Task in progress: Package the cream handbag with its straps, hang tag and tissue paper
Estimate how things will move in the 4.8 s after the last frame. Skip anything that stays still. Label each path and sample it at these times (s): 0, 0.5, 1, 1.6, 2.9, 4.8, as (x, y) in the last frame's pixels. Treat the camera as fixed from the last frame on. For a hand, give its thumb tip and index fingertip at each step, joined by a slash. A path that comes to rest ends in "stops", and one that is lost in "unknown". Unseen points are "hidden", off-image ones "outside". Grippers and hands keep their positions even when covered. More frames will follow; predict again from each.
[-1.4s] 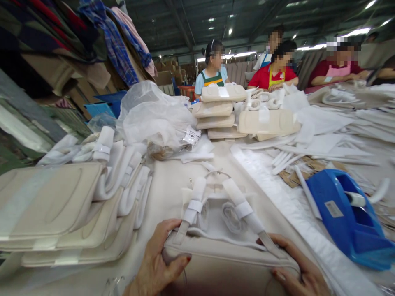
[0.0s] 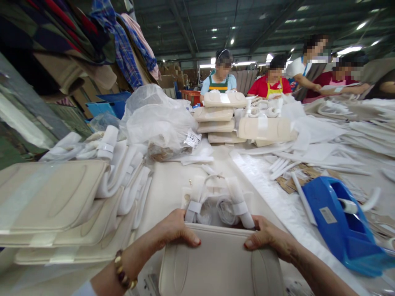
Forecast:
cream handbag with wrapped straps: (221, 255) (220, 254) (222, 254) (222, 255) (218, 223) (220, 251)
left hand: (198, 244)/(198, 228) (200, 210)/(194, 205) (198, 213)/(197, 204) (204, 215)/(199, 199) (196, 215)/(199, 201) (198, 207)/(192, 206)
right hand: (251, 248)/(229, 227) (251, 247)/(230, 227) (250, 246)/(234, 232) (248, 245)/(233, 231) (245, 238)/(232, 227) (241, 232)/(239, 218)

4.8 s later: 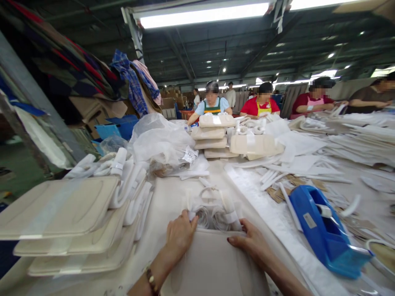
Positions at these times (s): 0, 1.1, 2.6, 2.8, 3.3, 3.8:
cream handbag with wrapped straps: (213, 257) (212, 246) (219, 233) (221, 234) (222, 229) (224, 228)
left hand: (194, 216)/(189, 217) (220, 207)/(220, 207) (217, 199)/(220, 204) (217, 198)/(219, 203) (217, 200)/(219, 205) (219, 200)/(222, 204)
right hand: (231, 237)/(230, 226) (234, 235)/(239, 220) outside (311, 237)/(318, 249) (265, 215)/(259, 216) (250, 209)/(245, 209)

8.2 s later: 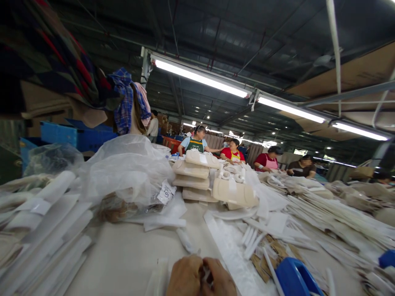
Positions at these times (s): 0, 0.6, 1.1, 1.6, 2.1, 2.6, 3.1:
white tissue paper strip: hidden (201, 269) (207, 255) (202, 255) outside outside outside
left hand: (196, 268)/(203, 275) (194, 257)/(197, 261) (201, 261)/(200, 244) (189, 235)/(195, 243) (191, 243)/(197, 255) (194, 269)/(199, 269) outside

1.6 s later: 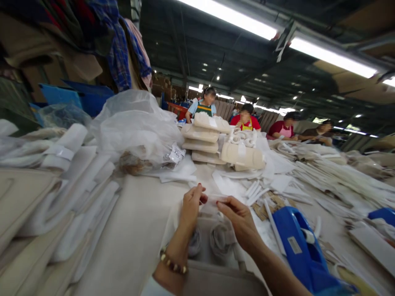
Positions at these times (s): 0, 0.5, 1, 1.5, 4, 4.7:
cream handbag with wrapped straps: (213, 271) (213, 271) (223, 294) outside (217, 290) outside
white tissue paper strip: (213, 200) (199, 251) (200, 265) (225, 244) (197, 268) (200, 269)
left hand: (201, 186)/(206, 192) (202, 193)/(207, 201) (205, 210)/(209, 211) (206, 240)/(210, 241) (209, 249)/(206, 252) outside/(214, 286)
right hand: (217, 207)/(215, 209) (210, 287)/(198, 281) outside (246, 262)/(240, 258) unknown

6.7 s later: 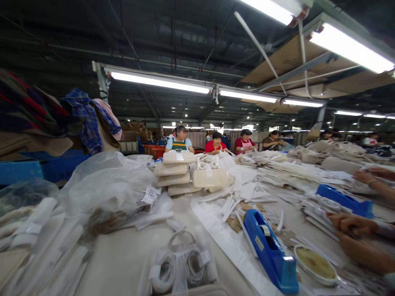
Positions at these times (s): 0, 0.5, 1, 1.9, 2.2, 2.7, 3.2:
white tissue paper strip: (181, 275) outside outside outside (185, 286) (185, 277) (186, 281)

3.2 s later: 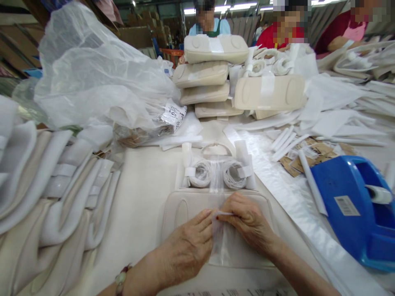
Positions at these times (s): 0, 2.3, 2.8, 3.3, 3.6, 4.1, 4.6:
piece of clear tape: hidden hidden outside (278, 229) (214, 199) (214, 198) (211, 204)
left hand: (212, 250)/(215, 243) (216, 243)/(223, 224) (217, 242)/(225, 225) (211, 235)/(221, 220) (212, 237)/(222, 220) stops
right hand: (218, 213)/(223, 222) outside outside unknown

